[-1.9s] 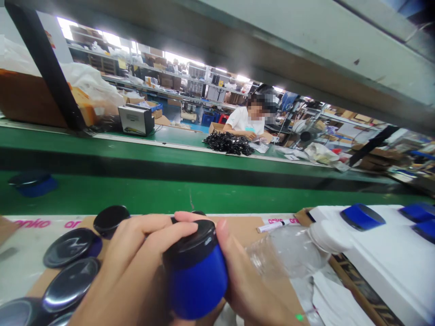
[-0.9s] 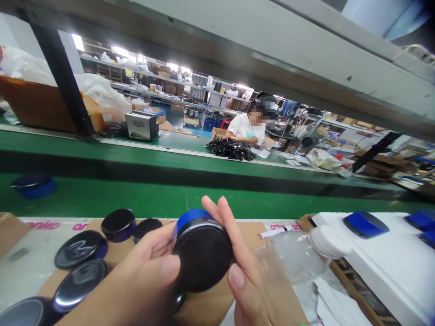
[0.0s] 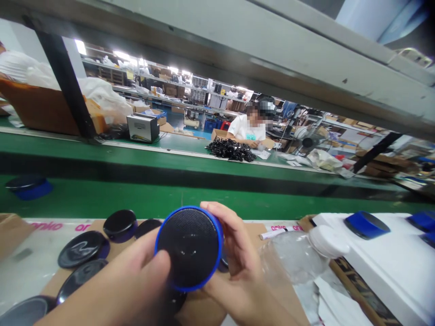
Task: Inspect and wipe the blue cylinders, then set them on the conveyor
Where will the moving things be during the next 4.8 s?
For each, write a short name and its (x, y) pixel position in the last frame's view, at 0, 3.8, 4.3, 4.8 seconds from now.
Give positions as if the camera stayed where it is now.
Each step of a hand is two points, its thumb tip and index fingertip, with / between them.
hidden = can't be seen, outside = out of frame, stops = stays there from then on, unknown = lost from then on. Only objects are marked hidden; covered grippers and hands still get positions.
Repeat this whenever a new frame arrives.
blue cylindrical speaker with black base: (189, 248) (202, 241) (201, 244) (199, 244)
right hand: (184, 278)/(214, 207) (211, 245)/(208, 197) (211, 256)/(213, 200) (187, 286)/(204, 201)

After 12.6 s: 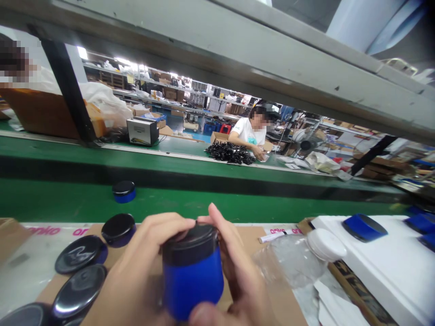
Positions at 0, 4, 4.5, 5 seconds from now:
blue cylindrical speaker with black base: (192, 272) (206, 281) (205, 296) (200, 290)
left hand: (195, 267)/(193, 226) (185, 264)/(195, 237) (194, 248)/(207, 242) (197, 263)/(204, 239)
right hand: (194, 312)/(210, 209) (240, 319)/(227, 241) outside/(181, 247) (184, 299)/(221, 210)

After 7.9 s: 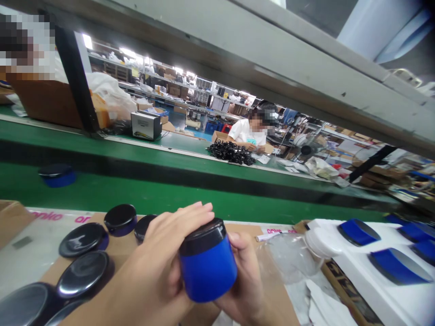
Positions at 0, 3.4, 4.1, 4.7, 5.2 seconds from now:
blue cylindrical speaker with black base: (207, 261) (189, 290) (210, 270) (208, 250) (206, 247)
right hand: (222, 229)/(194, 230) outside/(217, 230) (219, 258)/(211, 233) (179, 307)/(213, 208) (234, 268)/(222, 209)

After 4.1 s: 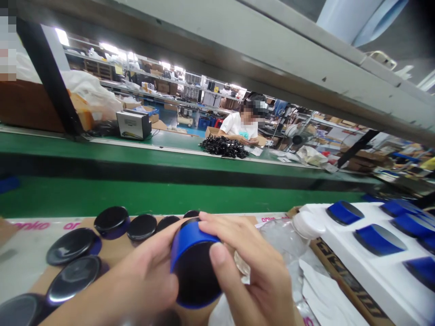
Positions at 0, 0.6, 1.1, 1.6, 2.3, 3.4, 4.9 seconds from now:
blue cylindrical speaker with black base: (197, 262) (195, 243) (193, 241) (194, 249) (186, 240) (187, 242) outside
left hand: (188, 271)/(208, 220) (186, 234)/(209, 213) (181, 232)/(204, 210) unknown
right hand: (205, 250)/(197, 226) (169, 301)/(200, 202) (224, 258)/(207, 202) (186, 282)/(199, 208) (191, 279)/(191, 222) (189, 257)/(203, 197) (296, 230)/(284, 280)

